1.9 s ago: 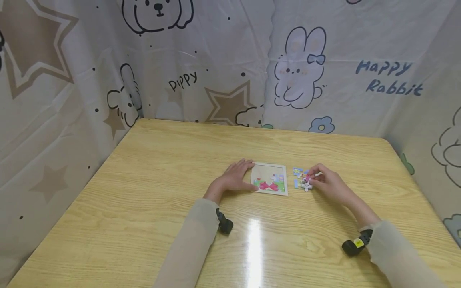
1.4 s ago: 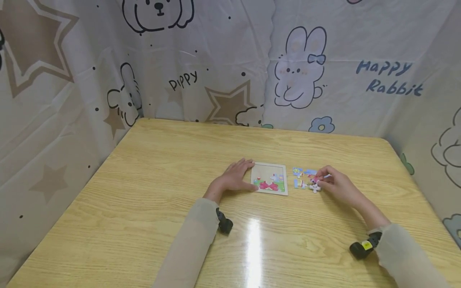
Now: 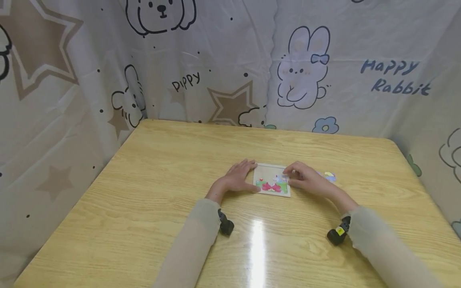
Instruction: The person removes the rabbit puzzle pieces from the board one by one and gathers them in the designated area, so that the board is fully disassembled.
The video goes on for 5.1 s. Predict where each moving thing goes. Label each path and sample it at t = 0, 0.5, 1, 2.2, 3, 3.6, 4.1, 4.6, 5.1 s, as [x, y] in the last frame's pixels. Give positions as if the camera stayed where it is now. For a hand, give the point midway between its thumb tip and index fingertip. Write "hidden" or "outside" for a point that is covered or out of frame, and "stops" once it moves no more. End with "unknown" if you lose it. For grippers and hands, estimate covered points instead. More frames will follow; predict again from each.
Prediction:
light blue and white puzzle piece: [280, 178] [280, 179] [281, 179] [282, 176] [303, 180] [321, 185] [333, 188] stops
right hand: [284, 177] [278, 177] [278, 176] [284, 173] [303, 175] [320, 179] [331, 182] [329, 182] [324, 181]

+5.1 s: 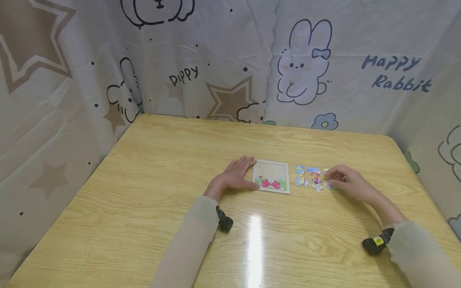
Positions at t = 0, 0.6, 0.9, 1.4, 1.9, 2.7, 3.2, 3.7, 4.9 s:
green corner puzzle piece with red-tipped tab: [260, 182] [260, 182] [260, 182] [259, 182] [259, 181] [265, 183] [279, 186] [293, 192] [303, 197]
right hand: [324, 178] [288, 174] [271, 176] [260, 180] [260, 180] [266, 177] [280, 181] [293, 186] [303, 191]

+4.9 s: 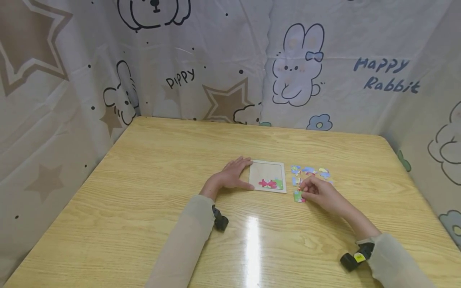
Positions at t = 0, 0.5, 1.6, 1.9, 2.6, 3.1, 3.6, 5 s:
red puzzle piece: [267, 184] [267, 184] [265, 183] [265, 183] [264, 182] [279, 184] [295, 188] [316, 197]
right hand: [299, 191] [294, 188] [265, 181] [265, 181] [265, 179] [280, 181] [295, 186] [316, 193]

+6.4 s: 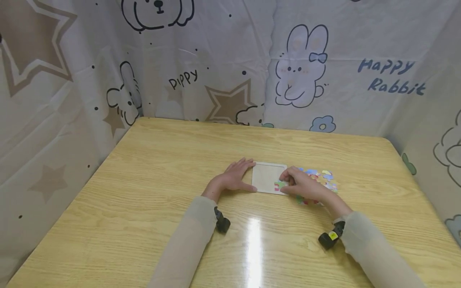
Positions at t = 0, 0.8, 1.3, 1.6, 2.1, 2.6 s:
green corner puzzle piece with red edge: [279, 186] [278, 183] [299, 185] [312, 190] [328, 196] [339, 201]
right hand: [279, 184] [279, 179] [299, 183] [311, 186] [328, 190] [338, 195]

